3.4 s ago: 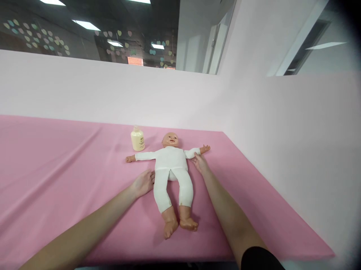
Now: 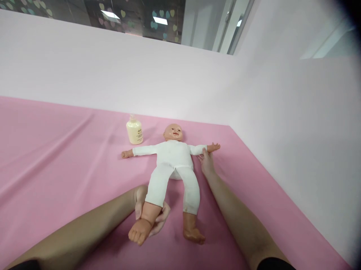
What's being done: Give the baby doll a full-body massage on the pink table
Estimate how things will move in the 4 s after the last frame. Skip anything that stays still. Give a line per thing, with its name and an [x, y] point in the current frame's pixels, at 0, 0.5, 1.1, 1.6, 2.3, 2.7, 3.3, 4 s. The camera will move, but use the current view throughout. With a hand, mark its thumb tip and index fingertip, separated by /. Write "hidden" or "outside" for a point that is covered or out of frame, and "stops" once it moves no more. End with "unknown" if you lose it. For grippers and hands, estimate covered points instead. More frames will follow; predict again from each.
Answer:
left hand: [138, 218]/[156, 219] [129, 224]/[148, 227] [142, 202]/[156, 210] [158, 177]/[168, 184] [157, 178]/[174, 176] stops
right hand: [204, 149]/[213, 143] [203, 149]/[211, 142] [190, 155]/[195, 144] [183, 162]/[181, 153] stops

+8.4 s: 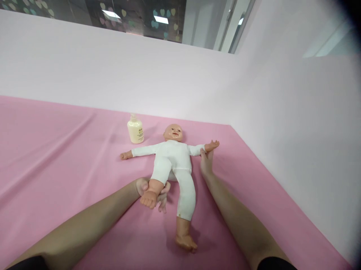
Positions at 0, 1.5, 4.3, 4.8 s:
left hand: [144, 190]/[160, 194] [159, 181]/[172, 184] unknown
right hand: [202, 149]/[213, 141] [186, 161]/[180, 153] unknown

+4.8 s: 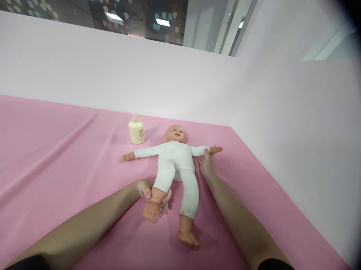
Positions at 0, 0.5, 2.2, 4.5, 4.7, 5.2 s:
left hand: [149, 199]/[162, 202] [152, 170]/[161, 180] [143, 177]/[155, 185] [159, 190]/[168, 196] [161, 176]/[166, 187] [146, 180]/[159, 190]
right hand: [207, 149]/[216, 146] [191, 155]/[195, 144] [196, 152]/[203, 141] [207, 150]/[207, 146] [206, 150]/[206, 147] [202, 151]/[212, 145]

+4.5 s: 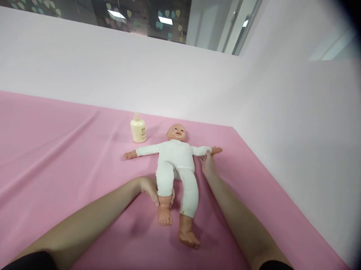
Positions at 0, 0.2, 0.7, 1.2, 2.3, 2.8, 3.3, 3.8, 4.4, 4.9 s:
left hand: [159, 188]/[168, 195] [161, 175]/[166, 186] [147, 179]/[159, 189] [158, 165]/[166, 176] [146, 175]/[158, 186] [159, 162]/[166, 174] [157, 198]/[164, 200] [151, 185]/[163, 196] [164, 164]/[170, 179] [160, 186]/[166, 195]
right hand: [208, 150]/[208, 146] [207, 150]/[207, 147] [203, 150]/[214, 145] [189, 159]/[187, 152] [197, 152]/[203, 142] [188, 160]/[185, 153] [202, 151]/[205, 145] [203, 150]/[206, 144] [189, 159]/[185, 152] [194, 154]/[199, 144]

